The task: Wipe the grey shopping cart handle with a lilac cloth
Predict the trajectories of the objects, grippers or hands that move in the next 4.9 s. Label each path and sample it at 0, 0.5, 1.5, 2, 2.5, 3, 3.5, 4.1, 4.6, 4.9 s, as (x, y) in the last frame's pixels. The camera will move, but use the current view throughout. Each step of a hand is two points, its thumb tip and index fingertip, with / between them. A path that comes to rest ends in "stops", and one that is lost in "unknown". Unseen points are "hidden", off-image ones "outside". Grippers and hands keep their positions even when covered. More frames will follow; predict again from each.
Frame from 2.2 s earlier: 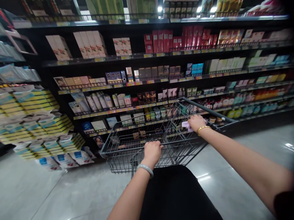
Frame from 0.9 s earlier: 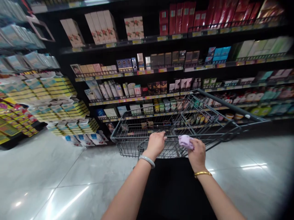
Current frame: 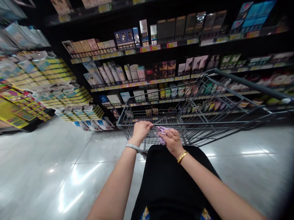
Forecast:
grey wire shopping cart: (175, 116) (173, 116) (176, 117) (178, 117) (177, 116) (175, 117) (173, 118) (175, 119) (179, 122) (181, 121)
lilac cloth: (161, 134) (158, 140) (180, 122) (186, 125) (189, 122) (184, 125) (185, 119) (182, 124) (195, 122) (196, 122)
left hand: (152, 125)/(153, 128) (155, 125)/(156, 127) (155, 124)/(155, 127) (177, 124)/(175, 124) (175, 128)/(173, 124) (172, 129)/(172, 125) (170, 129)/(169, 126) (167, 131)/(165, 126) (163, 131)/(161, 125) (164, 132)/(160, 126)
right hand: (164, 139)/(159, 136) (158, 140)/(156, 139) (188, 128)/(181, 126) (192, 123)/(189, 123) (189, 115)/(192, 118) (179, 123)/(183, 120) (187, 121)/(187, 121) (187, 126)/(186, 124) (198, 125)/(197, 122) (198, 125)/(197, 120)

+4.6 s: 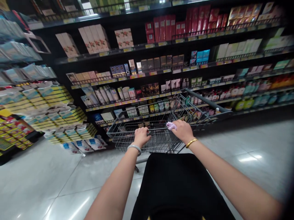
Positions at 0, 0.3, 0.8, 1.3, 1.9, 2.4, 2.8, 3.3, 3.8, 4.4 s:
grey wire shopping cart: (161, 127) (162, 126) (160, 116) (161, 117) (157, 130) (156, 132) (152, 133) (152, 132) (153, 128) (154, 128)
lilac cloth: (171, 126) (172, 125) (169, 126) (172, 129) (166, 138) (181, 130) (177, 143) (202, 148) (201, 133) (186, 143)
left hand: (150, 136)/(148, 132) (151, 137)/(147, 133) (159, 132)/(160, 131) (160, 132)/(159, 132) (158, 143)/(158, 132) (162, 146)/(165, 141) (164, 142)/(165, 144) (178, 145)/(180, 153) (168, 150)/(170, 151) (196, 169)/(192, 161)
right hand: (173, 128)/(173, 126) (173, 127)/(173, 124) (169, 126)/(167, 124) (174, 130)/(171, 125) (170, 140)/(169, 137) (184, 131)/(182, 129) (185, 138)/(179, 139) (209, 145)/(201, 145) (203, 140)/(196, 140) (190, 143)/(183, 143)

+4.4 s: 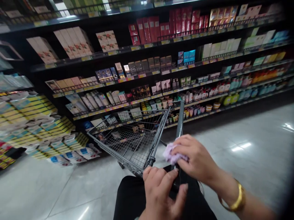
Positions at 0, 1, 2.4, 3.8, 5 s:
grey wire shopping cart: (140, 141) (128, 158) (138, 150) (126, 159) (126, 162)
lilac cloth: (173, 154) (164, 173) (163, 172) (159, 178) (136, 207)
left hand: (183, 185)/(179, 175) outside outside outside/(94, 219) (98, 217)/(107, 208)
right hand: (177, 154)/(171, 155) (163, 170)/(166, 175) (164, 175)/(160, 176) (156, 186)/(149, 177) outside/(135, 208)

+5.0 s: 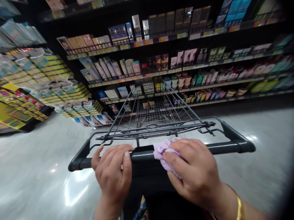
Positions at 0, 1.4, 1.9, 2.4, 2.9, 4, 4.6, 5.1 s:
grey wire shopping cart: (154, 119) (145, 130) (142, 125) (135, 123) (133, 121) (136, 121) (142, 113) (144, 114)
lilac cloth: (166, 154) (192, 147) (163, 185) (155, 142) (149, 130) (147, 122) (137, 119) (124, 128)
left hand: (131, 155)/(136, 152) (165, 175)/(169, 168) (132, 169)/(139, 175) (115, 161)/(120, 170) (104, 154)/(107, 164) (119, 151)/(113, 145) (99, 134)/(96, 132) (96, 132)/(92, 129)
right hand: (173, 164)/(166, 155) (204, 155)/(194, 156) (177, 177)/(169, 179) (162, 144)/(156, 144) (154, 129)/(149, 130) (150, 121)/(149, 122) (141, 119)/(142, 118) (126, 128)/(128, 128)

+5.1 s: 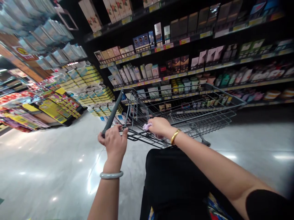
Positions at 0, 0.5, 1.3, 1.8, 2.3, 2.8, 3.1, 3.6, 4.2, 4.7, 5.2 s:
grey wire shopping cart: (168, 115) (171, 115) (174, 117) (171, 117) (170, 117) (168, 117) (168, 116) (167, 116) (174, 116) (175, 125) (172, 128)
lilac cloth: (147, 127) (151, 122) (147, 123) (162, 127) (167, 126) (164, 124) (184, 121) (199, 113) (177, 119) (150, 108) (148, 109)
left hand: (126, 128)/(122, 126) (152, 133)/(148, 136) (149, 129)/(151, 132) (155, 128)/(153, 133) (159, 129)/(155, 135) (161, 128)/(158, 133) (177, 130)/(173, 130) (175, 128)/(170, 128) (177, 128)/(170, 129) (153, 114)/(151, 115) (145, 104)/(147, 101)
right hand: (150, 127)/(150, 128) (146, 118)/(147, 119) (143, 125)/(142, 123) (164, 131)/(162, 131) (171, 130)/(164, 131) (176, 125)/(170, 128) (188, 123)/(183, 124) (200, 117)/(196, 117) (187, 124)/(181, 125) (156, 110)/(150, 109) (151, 111)/(148, 110)

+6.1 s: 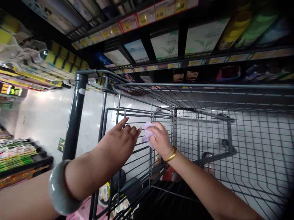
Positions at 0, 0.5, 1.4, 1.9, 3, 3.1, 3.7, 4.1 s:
lilac cloth: (149, 132) (157, 126) (167, 135) (177, 129) (195, 120) (194, 124) (193, 148) (196, 147)
left hand: (132, 142)/(143, 132) (146, 139)/(147, 132) (149, 157)/(156, 148) (165, 141)/(168, 142) (187, 134)/(189, 128) (184, 135)/(184, 132) (183, 140)/(183, 138) (187, 144)/(186, 142)
right hand: (154, 134)/(147, 130) (161, 126)/(157, 122) (169, 139)/(165, 133) (178, 134)/(174, 133) (197, 128)/(193, 124) (194, 133)/(191, 131) (193, 154)/(190, 152) (199, 155)/(196, 152)

